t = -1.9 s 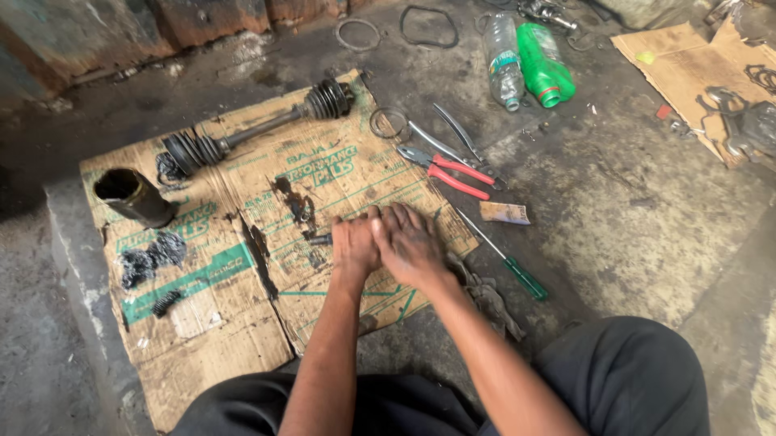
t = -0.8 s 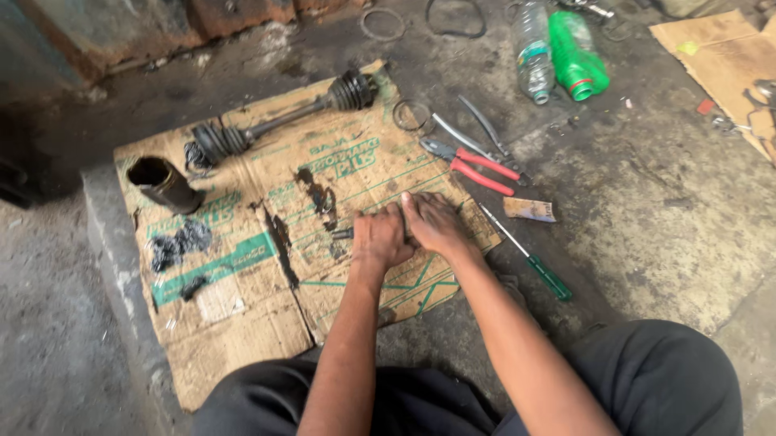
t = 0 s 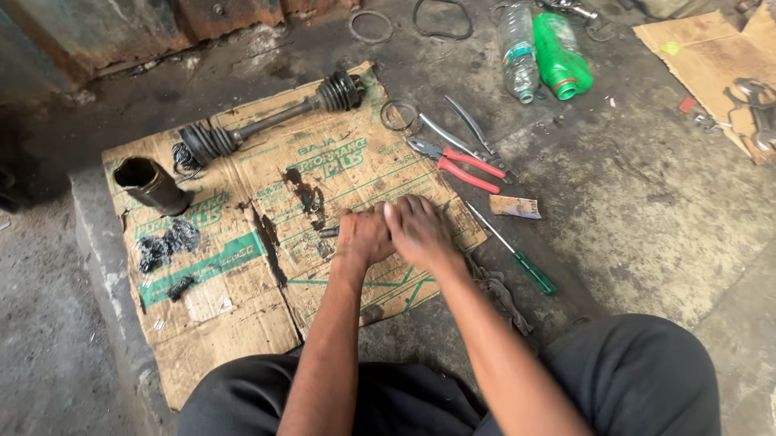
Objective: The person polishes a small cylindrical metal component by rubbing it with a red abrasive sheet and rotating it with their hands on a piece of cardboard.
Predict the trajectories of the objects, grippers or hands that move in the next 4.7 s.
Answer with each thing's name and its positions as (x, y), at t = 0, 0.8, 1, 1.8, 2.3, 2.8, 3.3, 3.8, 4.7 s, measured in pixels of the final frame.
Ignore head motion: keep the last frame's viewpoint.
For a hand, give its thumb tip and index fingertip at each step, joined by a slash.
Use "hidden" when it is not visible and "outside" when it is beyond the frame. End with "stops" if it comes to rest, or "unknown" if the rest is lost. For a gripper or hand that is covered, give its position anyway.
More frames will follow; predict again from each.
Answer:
cylindrical metal joint housing with splined shaft: (370, 228) (372, 233) (384, 229) (379, 239) (383, 238) (377, 253) (374, 242) stops
red abrasive sheet with tan backing: hidden (413, 228) (446, 231) (427, 218) (428, 217) (422, 239) (408, 229) (412, 229) (407, 218)
left hand: (394, 232)/(381, 210) (401, 248)/(378, 219) (418, 243)/(378, 214) (418, 257)/(394, 207) (432, 244)/(413, 216) (414, 266)/(389, 219) (403, 253)/(390, 216) (399, 251)/(389, 217) (387, 236)/(384, 213)
right hand: (390, 208)/(401, 203) (416, 261)/(412, 221) (450, 255)/(444, 233) (435, 224)/(439, 213) (433, 222)/(438, 214) (432, 249)/(431, 235) (401, 265)/(410, 222) (400, 252)/(414, 208) (394, 226)/(407, 200)

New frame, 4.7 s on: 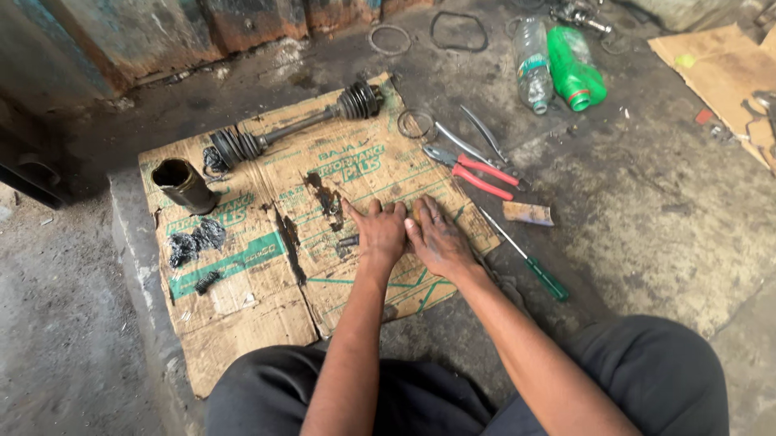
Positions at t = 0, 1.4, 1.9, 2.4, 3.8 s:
left hand: (401, 232)/(399, 210) (399, 242)/(388, 209) (399, 238)/(390, 220) (395, 249)/(386, 223) (401, 235)/(392, 205)
right hand: (408, 222)/(421, 198) (405, 207)/(411, 196) (405, 213)/(410, 198) (403, 241)/(417, 219) (411, 236)/(427, 208)

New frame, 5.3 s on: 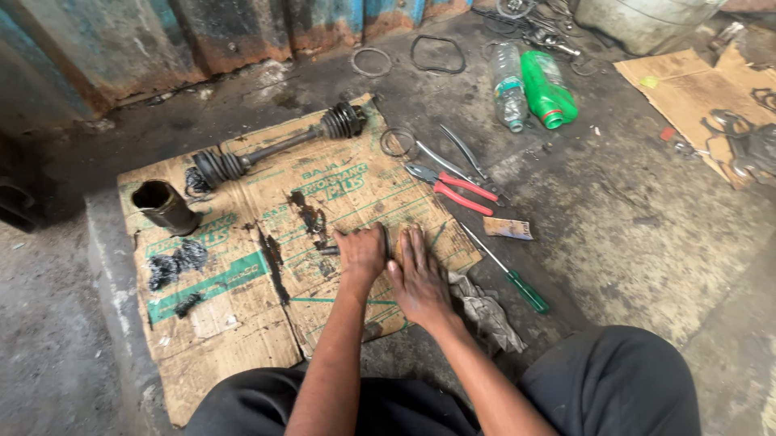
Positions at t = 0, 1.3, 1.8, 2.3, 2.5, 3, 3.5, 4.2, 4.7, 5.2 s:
right hand: (392, 261)/(407, 230) (392, 250)/(406, 218) (395, 255)/(407, 225) (388, 261)/(404, 231) (383, 237)/(400, 220) (384, 241)/(399, 222) (380, 254)/(398, 231) (381, 228)/(392, 210) (384, 246)/(396, 220) (384, 249)/(398, 225)

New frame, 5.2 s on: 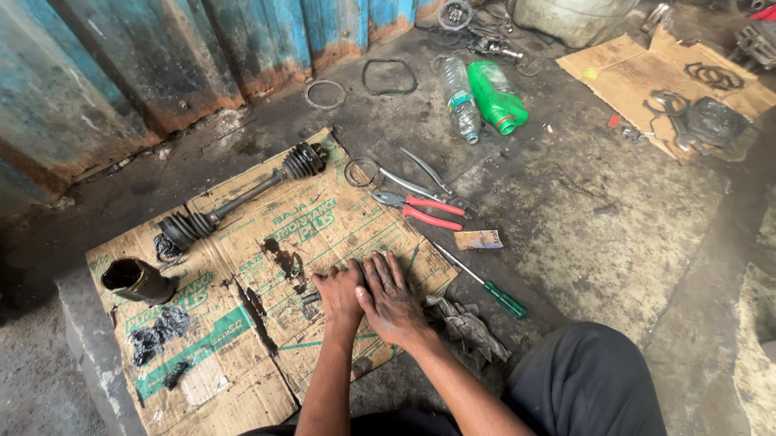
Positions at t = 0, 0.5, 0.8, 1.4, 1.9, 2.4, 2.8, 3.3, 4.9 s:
left hand: (359, 291)/(350, 267) (360, 287)/(350, 262) (362, 289)/(351, 267) (363, 292)/(352, 281) (360, 292)/(353, 275) (361, 293)/(352, 276) (362, 293)/(351, 262) (366, 295)/(353, 267) (391, 301)/(373, 258)
right hand: (361, 289)/(372, 261) (362, 277)/(371, 253) (360, 280)/(368, 257) (354, 260)/(364, 255) (355, 264)/(365, 256) (354, 271)/(363, 255) (365, 292)/(376, 262) (364, 291)/(374, 264) (412, 224)/(407, 218)

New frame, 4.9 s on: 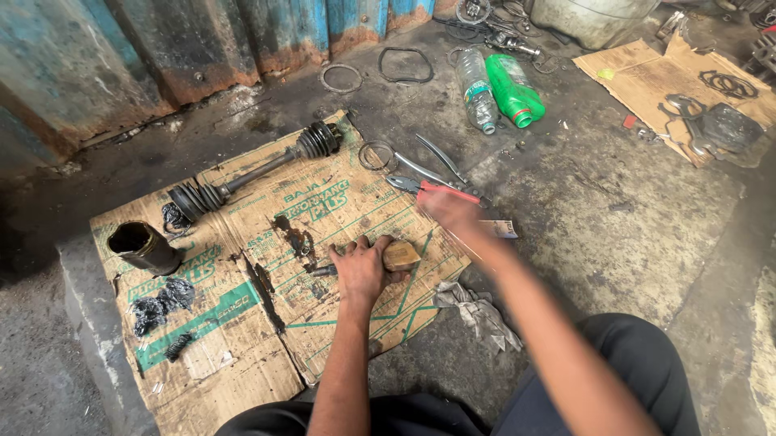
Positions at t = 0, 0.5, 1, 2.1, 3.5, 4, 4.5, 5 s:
left hand: (404, 280)/(388, 237) (404, 279)/(386, 237) (387, 268)/(373, 233) (375, 271)/(368, 243) (372, 266)/(367, 257) (376, 271)/(364, 268) (377, 271)/(364, 259) (380, 279)/(368, 267)
right hand: (433, 202)/(427, 197) (706, 146)/(730, 114) (378, 250)/(380, 220) (376, 239)/(383, 235) (364, 244)/(372, 238) (365, 241)/(378, 236) (375, 242)/(377, 235) (372, 243)/(377, 239)

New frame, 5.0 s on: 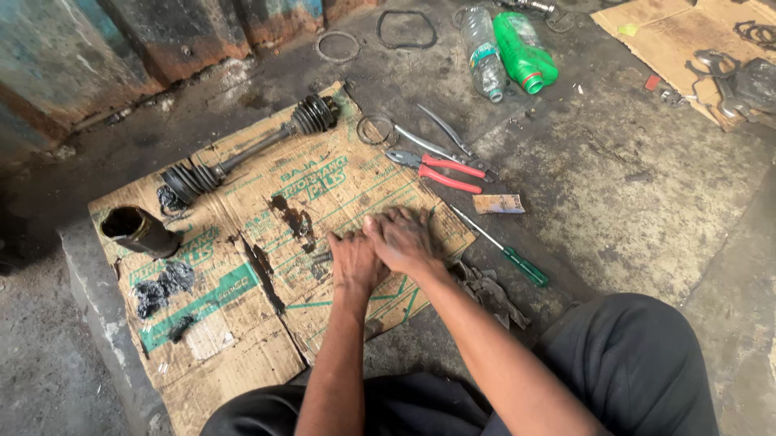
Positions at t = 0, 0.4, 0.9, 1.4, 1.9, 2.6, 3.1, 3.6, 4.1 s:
left hand: (381, 258)/(369, 246) (383, 261)/(371, 245) (380, 255)/(369, 238) (376, 256)/(366, 241) (377, 245)/(374, 225) (381, 248)/(374, 235) (382, 246)/(372, 243) (384, 252)/(372, 253) (385, 254)/(377, 248)
right hand: (371, 222)/(377, 217) (370, 223)/(380, 216) (364, 229)/(374, 218) (378, 258)/(387, 224) (378, 272)/(388, 233) (377, 222)/(385, 191) (373, 233)/(381, 202) (373, 234)/(375, 210) (374, 243)/(384, 205)

